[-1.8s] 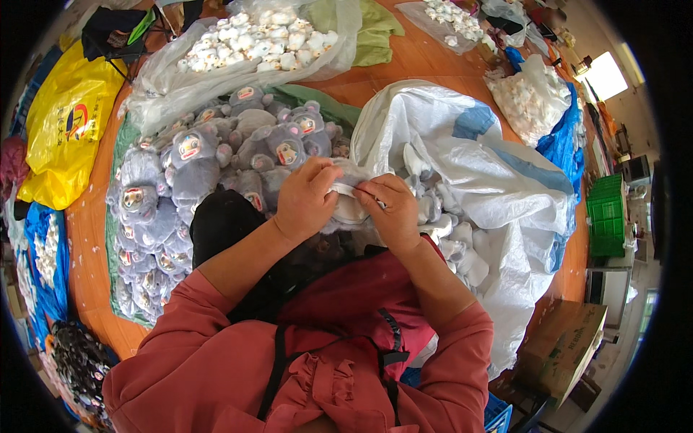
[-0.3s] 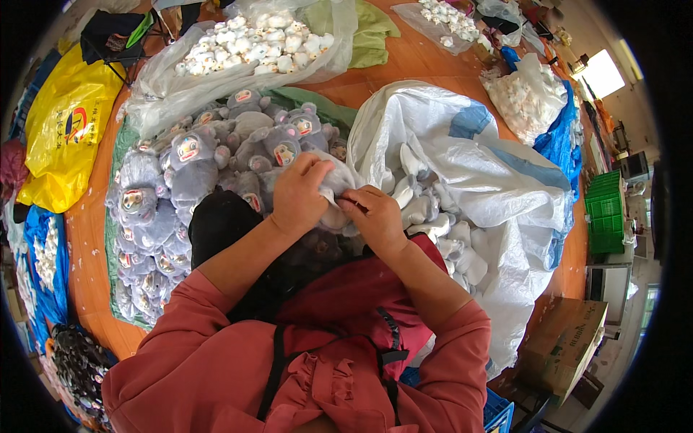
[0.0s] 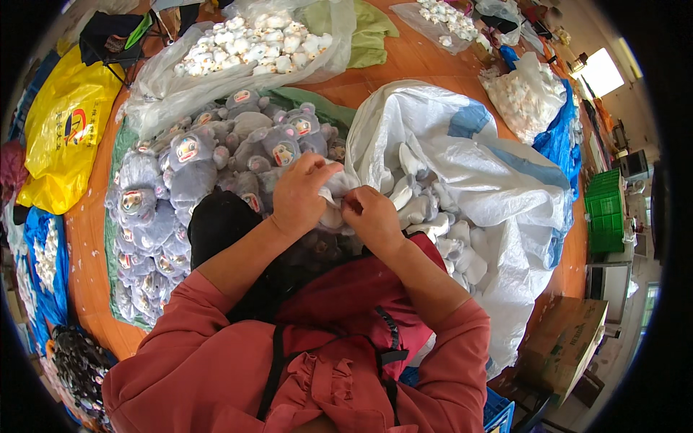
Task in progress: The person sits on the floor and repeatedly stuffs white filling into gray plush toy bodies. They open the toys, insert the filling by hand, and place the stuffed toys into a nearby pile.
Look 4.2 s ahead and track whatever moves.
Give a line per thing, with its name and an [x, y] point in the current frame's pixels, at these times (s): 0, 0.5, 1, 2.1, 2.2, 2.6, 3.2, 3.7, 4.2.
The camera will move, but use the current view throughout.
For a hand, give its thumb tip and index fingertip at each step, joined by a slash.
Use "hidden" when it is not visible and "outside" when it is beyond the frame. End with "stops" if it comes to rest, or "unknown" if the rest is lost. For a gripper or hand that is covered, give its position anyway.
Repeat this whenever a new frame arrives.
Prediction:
gray plush toy with doll face: [336, 198] [335, 204] [347, 208] [353, 199] [350, 197] [346, 206] [341, 216] [347, 226] [349, 223]
left hand: [321, 186]/[336, 172] [324, 189]/[329, 175] [345, 199]/[342, 184] [346, 201]/[352, 190] [343, 199]/[347, 186] [337, 197]/[337, 189] [327, 198]/[331, 191] [339, 212]/[343, 202] [334, 211]/[338, 199]
right hand: [346, 205]/[350, 202] [354, 210]/[361, 204] [367, 195]/[375, 191] [370, 198]/[379, 191] [369, 197]/[378, 190] [361, 202]/[369, 195] [357, 208]/[359, 195] [343, 215]/[344, 197] [354, 210]/[355, 193]

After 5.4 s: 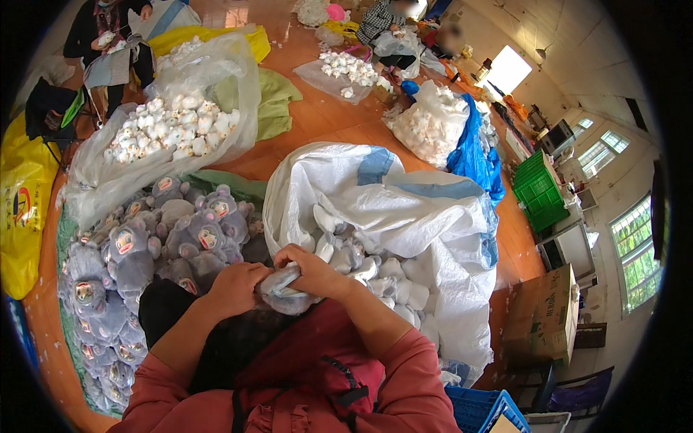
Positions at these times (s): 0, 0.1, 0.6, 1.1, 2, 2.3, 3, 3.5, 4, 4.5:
gray plush toy with doll face: [284, 290] [286, 297] [282, 283] [272, 248] [270, 245] [245, 229] [248, 231] [260, 224] [259, 217] [275, 211]
left hand: [264, 297]/[271, 274] [265, 301]/[270, 284] [265, 285]/[262, 260] [259, 253]/[257, 241] [259, 247]/[263, 250] [242, 239]/[245, 235] [250, 247]/[255, 237] [247, 236]/[254, 227] [256, 233]/[253, 224] [270, 238]/[266, 226]
right hand: [286, 280]/[280, 264] [288, 291]/[277, 275] [291, 265]/[280, 259] [303, 232]/[295, 234] [304, 238]/[298, 224] [304, 230]/[298, 242] [278, 273]/[281, 274] [284, 271]/[287, 269] [281, 230]/[286, 219] [282, 243]/[288, 227]

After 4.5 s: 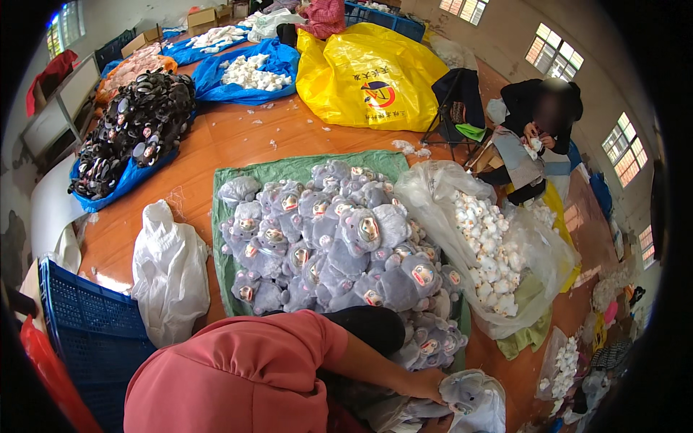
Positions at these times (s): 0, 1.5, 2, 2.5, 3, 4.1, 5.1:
gray plush toy with doll face: [463, 398] [460, 403] [448, 406] [442, 406] [450, 401] [456, 400] [402, 256]
left hand: [444, 404]/[451, 395] [435, 412]/[448, 403] [459, 397]/[459, 374] [463, 372]/[450, 373] [472, 374]/[465, 362] [460, 364]/[463, 361] [387, 281]/[396, 261]
right hand: [437, 410]/[446, 408] [442, 415]/[445, 418] [436, 419]/[445, 406] [435, 407]/[430, 422] [437, 418]/[444, 407] [425, 417]/[440, 406] [446, 420]/[447, 416]

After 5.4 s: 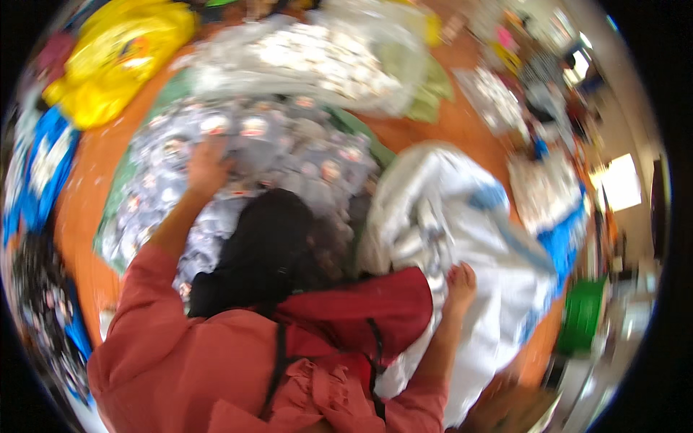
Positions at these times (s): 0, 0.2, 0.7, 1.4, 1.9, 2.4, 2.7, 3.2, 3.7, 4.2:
gray plush toy with white lining: hidden hidden [412, 327] [416, 307] [434, 255] [390, 253] [397, 246] [406, 259] [387, 226] [391, 241]
left hand: [228, 162]/[222, 140] [208, 159]/[207, 145] [204, 162]/[200, 146] [267, 171]/[272, 152] [381, 218]/[389, 208] [380, 245]/[397, 203] [386, 240]/[393, 204] [401, 265]/[424, 229] [389, 221]/[406, 198] [393, 237]/[409, 218]
right hand: [461, 269]/[460, 265] [431, 313]/[431, 311] [401, 325]/[407, 324] [397, 290]/[414, 289] [438, 268]/[457, 261] [395, 236]/[418, 223] [404, 228]/[418, 221] [416, 220]/[404, 217] [409, 239]/[410, 212] [398, 240]/[400, 226]

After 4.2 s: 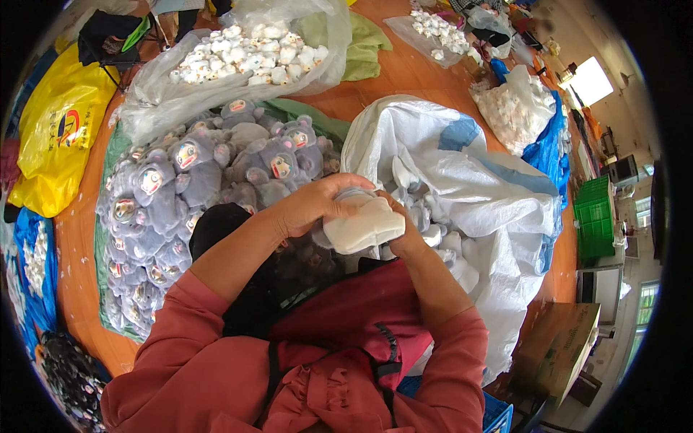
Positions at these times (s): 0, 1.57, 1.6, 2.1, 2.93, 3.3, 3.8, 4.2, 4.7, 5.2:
gray plush toy with white lining: [361, 220] [369, 213] [371, 214] [381, 208] [359, 180] [362, 186] [382, 202] [397, 214] [384, 219] [370, 228]
left hand: [358, 217]/[372, 188] [368, 237]/[374, 182] [370, 241]/[378, 185] [373, 243]/[369, 182] [350, 178]/[345, 150] [347, 183]/[349, 158] [387, 244]/[403, 233] [365, 219]/[362, 192] [364, 205]/[364, 185] [346, 207]/[348, 199]
right hand: [370, 216]/[367, 200] [367, 205]/[368, 192] [370, 204]/[369, 192] [383, 199]/[392, 195] [366, 198]/[381, 187] [369, 206]/[382, 191] [391, 189]/[388, 180] [416, 191]/[408, 182] [409, 189]/[384, 187] [376, 206]/[370, 208]

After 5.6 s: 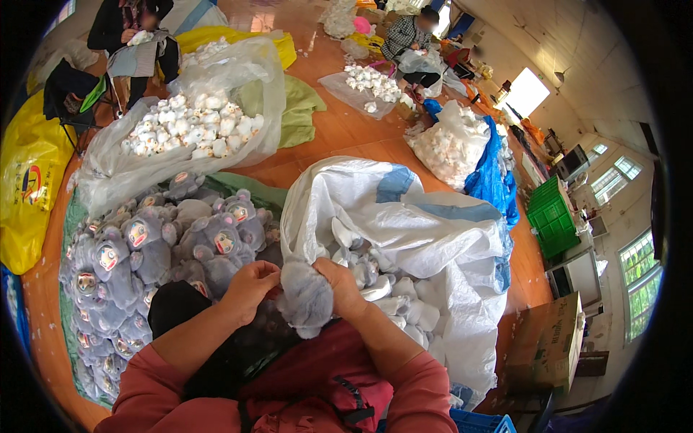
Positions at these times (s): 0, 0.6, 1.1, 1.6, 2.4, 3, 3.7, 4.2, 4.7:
gray plush toy with white lining: [305, 297] [301, 302] [303, 308] [308, 297] [304, 295] [293, 303] [291, 290] [287, 283] [292, 310]
left hand: [280, 272]/[281, 272] [280, 288]/[280, 283] [287, 297]/[287, 299] [277, 277]/[278, 280] [280, 254]/[280, 267] [277, 259]/[281, 266] [289, 265]/[299, 258] [290, 287]/[284, 258] [291, 319]/[299, 286]
right hand: [306, 285]/[310, 277] [303, 295]/[308, 281] [302, 300]/[306, 291] [306, 292]/[316, 285] [307, 294]/[314, 284] [305, 302]/[302, 290] [313, 302]/[301, 297] [317, 271]/[318, 265] [310, 285]/[319, 300]

